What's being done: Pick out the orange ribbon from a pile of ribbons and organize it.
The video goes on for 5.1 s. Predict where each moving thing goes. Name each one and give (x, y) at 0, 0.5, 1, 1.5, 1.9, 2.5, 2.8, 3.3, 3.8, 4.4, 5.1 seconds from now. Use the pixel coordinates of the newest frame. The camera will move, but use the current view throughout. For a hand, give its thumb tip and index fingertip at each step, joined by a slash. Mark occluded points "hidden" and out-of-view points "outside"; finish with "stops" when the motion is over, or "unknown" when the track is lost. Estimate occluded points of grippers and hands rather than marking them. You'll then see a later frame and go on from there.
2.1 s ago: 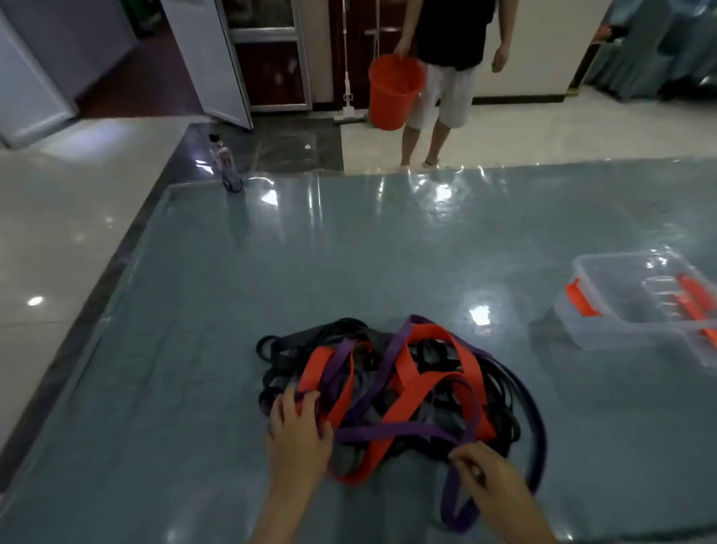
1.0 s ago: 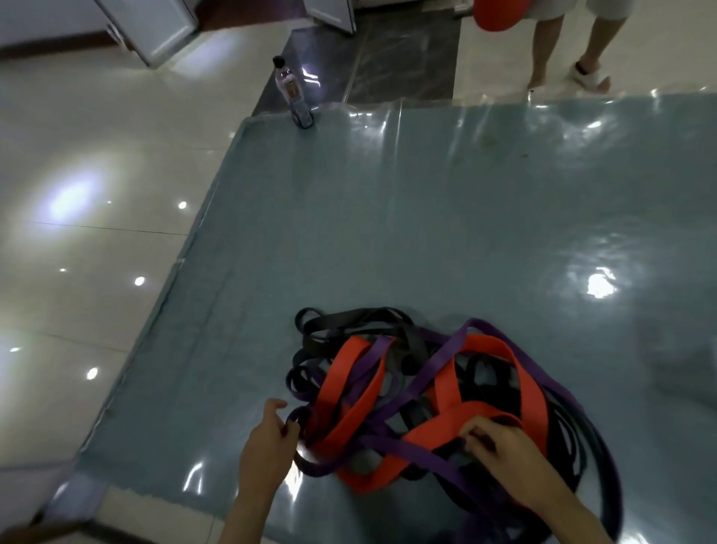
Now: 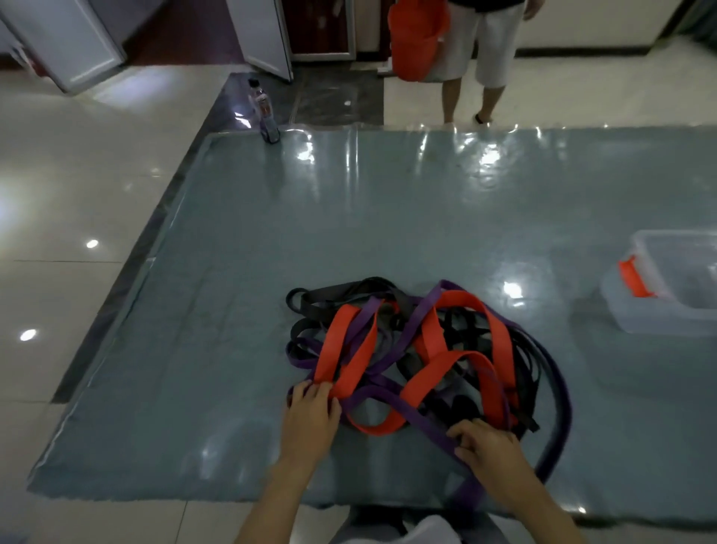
orange ribbon: (428, 368) (428, 368) (422, 369) (430, 351) (429, 343) (432, 357) (436, 358) (437, 361) (410, 351) (422, 354) (424, 353)
purple ribbon: (392, 393) (384, 383) (389, 375) (400, 347) (387, 335) (368, 313) (366, 309) (359, 310) (372, 324) (375, 372) (375, 372)
left hand: (335, 405)/(332, 392) (351, 453)/(330, 375) (355, 408)/(343, 387) (358, 369)/(350, 356) (389, 391)/(383, 369) (362, 332)/(347, 313) (348, 324)/(343, 303) (339, 306)/(342, 294) (327, 311)/(326, 295) (340, 334)/(337, 301) (345, 320)/(358, 322)
right hand: (456, 454)/(448, 440) (476, 452)/(465, 443) (463, 447)/(454, 442) (451, 401)/(446, 392) (418, 363)/(411, 355) (389, 343)/(383, 335) (371, 349)/(380, 338) (371, 337)/(379, 337) (413, 343)/(410, 325) (392, 369)/(377, 354) (384, 373)/(373, 361)

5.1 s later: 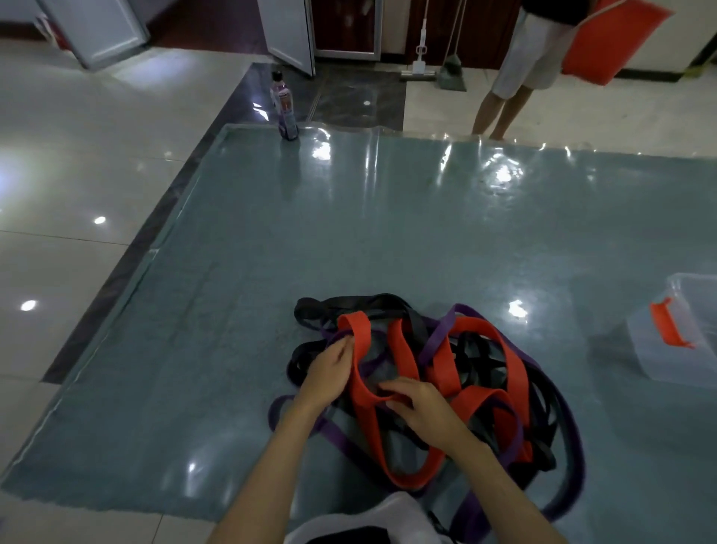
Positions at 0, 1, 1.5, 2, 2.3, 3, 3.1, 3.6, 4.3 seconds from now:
orange ribbon: (431, 379) (419, 368) (424, 386) (431, 397) (435, 395) (435, 384) (435, 381) (430, 370) (434, 360)
purple ribbon: (387, 413) (387, 413) (366, 402) (360, 432) (348, 445) (350, 412) (352, 410) (377, 386) (392, 350)
black ribbon: (473, 361) (399, 387) (403, 397) (418, 407) stops
left hand: (353, 341)/(366, 343) (301, 380)/(303, 365) (309, 434)/(288, 405) (325, 447)/(319, 451) (310, 421)/(321, 417) (276, 423)/(261, 403) (298, 401)/(284, 362) (365, 397)/(355, 378) (387, 387)/(387, 370)
right hand: (389, 402)/(379, 387) (418, 372)/(417, 360) (426, 404)/(424, 391) (436, 417)/(434, 407) (443, 418)/(443, 404) (439, 404)/(442, 390) (438, 400)/(441, 384) (441, 371)/(445, 347) (391, 386)/(392, 349)

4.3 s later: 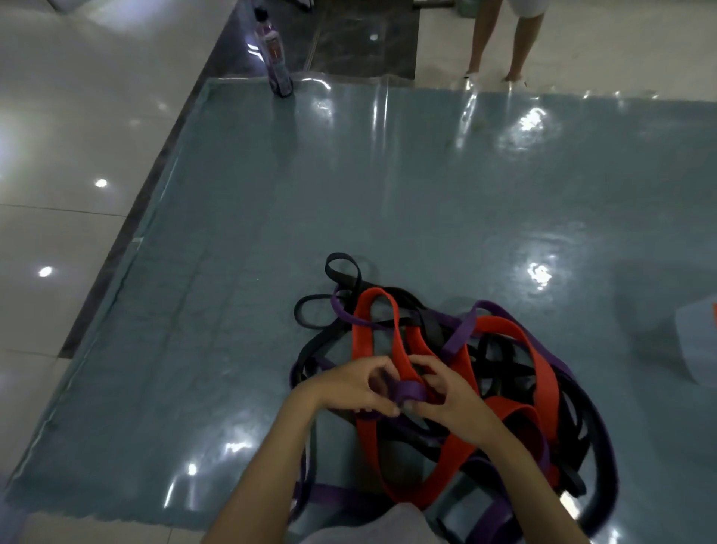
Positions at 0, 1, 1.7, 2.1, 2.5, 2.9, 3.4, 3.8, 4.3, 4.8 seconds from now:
orange ribbon: (454, 376) (444, 383) (441, 383) (455, 393) (438, 389) (420, 395) (375, 393) (360, 375) (392, 358) (357, 354)
purple ribbon: (406, 393) (387, 425) (406, 415) (359, 406) (347, 423) (342, 441) (332, 443) (323, 444) (305, 415) (312, 364)
left hand: (399, 412)/(399, 387) (298, 363)/(292, 368) (379, 407)/(389, 385) (358, 407)/(346, 399) (333, 365)/(325, 370) (357, 417)/(365, 339) (360, 396)/(369, 345) (355, 362)/(334, 360) (312, 337)/(298, 329) (287, 317)/(280, 317)
right hand: (403, 405)/(405, 361) (441, 423)/(421, 387) (429, 424)/(430, 382) (468, 388)/(495, 341) (457, 397)/(442, 387) (417, 393)/(414, 376) (411, 381)/(382, 375) (413, 352)/(406, 326) (342, 389)/(346, 365) (363, 322)/(362, 307)

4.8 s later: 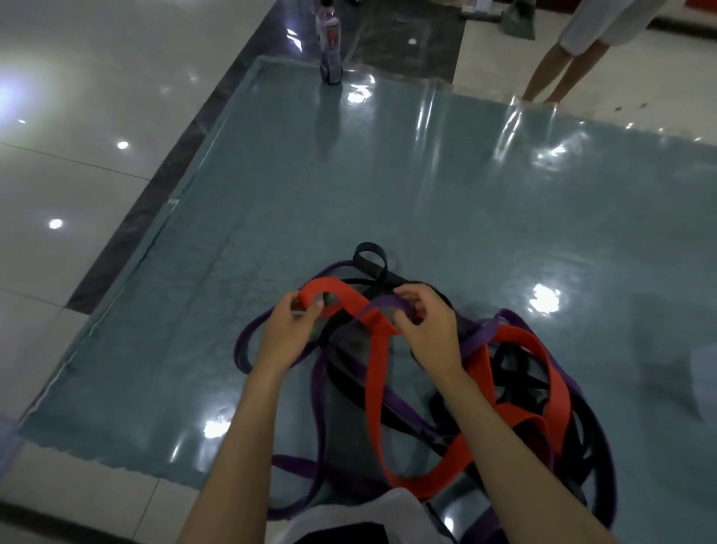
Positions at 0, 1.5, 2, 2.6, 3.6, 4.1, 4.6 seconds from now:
orange ribbon: (381, 342) (400, 359) (462, 417) (458, 407) (458, 413) (465, 393) (453, 386)
purple ribbon: (347, 342) (326, 345) (321, 376) stops
black ribbon: (446, 404) (446, 404) (446, 404) (446, 404) (458, 368) (473, 354) (464, 341)
left hand: (320, 295)/(310, 295) (315, 303)/(321, 302) (417, 408)/(397, 351) (379, 426)/(374, 374) (376, 361)/(372, 344) (375, 371)/(374, 355) (372, 377)/(374, 370)
right hand: (395, 311)/(395, 296) (398, 377)/(398, 362) (422, 455)/(445, 490) (438, 451)/(458, 407) (455, 362)/(456, 330) (474, 354)/(490, 323) (460, 335)/(474, 309)

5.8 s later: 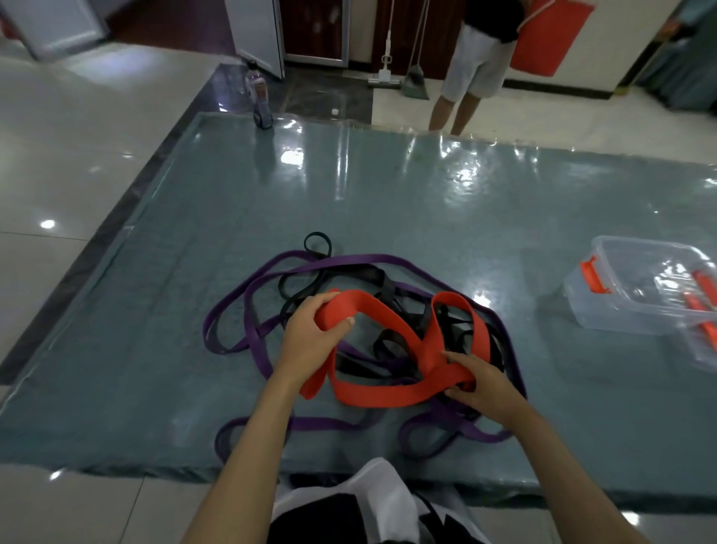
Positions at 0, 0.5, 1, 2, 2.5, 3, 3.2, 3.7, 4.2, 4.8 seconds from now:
orange ribbon: (414, 348) (403, 341) (407, 333) (453, 304) (445, 306) (452, 294) (463, 280) (470, 285) (476, 283) (475, 277)
black ribbon: (398, 325) (398, 325) (398, 325) (398, 325) (473, 343) (549, 321) (571, 311) (547, 312) (504, 295) (500, 272)
left hand: (352, 318)/(342, 294) (360, 331)/(348, 306) (373, 318)/(358, 291) (456, 312)/(438, 295) (447, 314)/(428, 303) (439, 302)/(434, 288) (450, 288)/(446, 274) (462, 305)/(462, 283) (474, 319)/(472, 284) (483, 311)/(468, 278)
right hand: (448, 395)/(443, 353) (425, 384)/(412, 351) (457, 321)/(455, 295) (494, 331)/(495, 307) (482, 375)/(479, 362) (532, 305)/(535, 295) (551, 286)/(543, 269) (535, 272)/(519, 265) (497, 274)/(482, 271) (480, 256)/(480, 246)

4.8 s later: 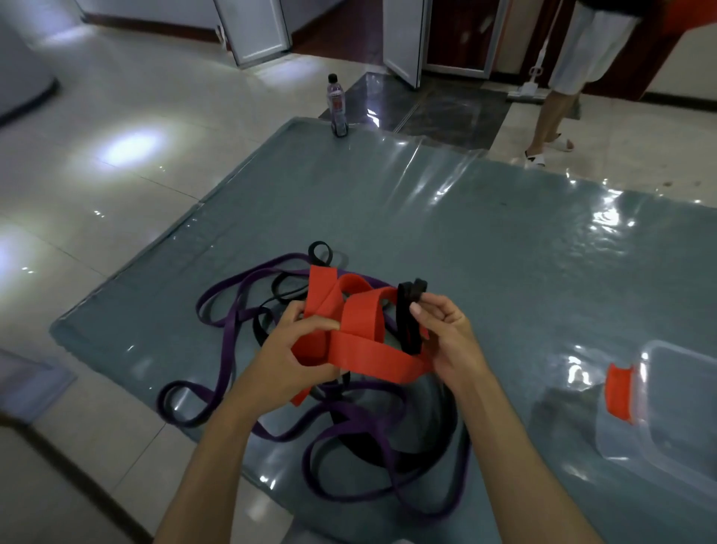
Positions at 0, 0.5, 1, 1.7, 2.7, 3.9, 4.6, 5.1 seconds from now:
orange ribbon: (353, 331) (354, 333) (335, 345) (272, 325) (241, 309) outside outside hidden
black ribbon: (406, 337) (407, 345) (402, 381) (373, 374) (333, 380) (333, 380) hidden hidden
left hand: (342, 370)/(345, 330) (350, 371)/(347, 329) (333, 374)/(328, 332) (263, 354)/(272, 314) (220, 337)/(244, 300) outside unknown
right hand: (409, 312)/(413, 300) (398, 337)/(409, 324) (428, 367)/(401, 368) (386, 385)/(380, 381) (334, 387)/(357, 379) outside unknown

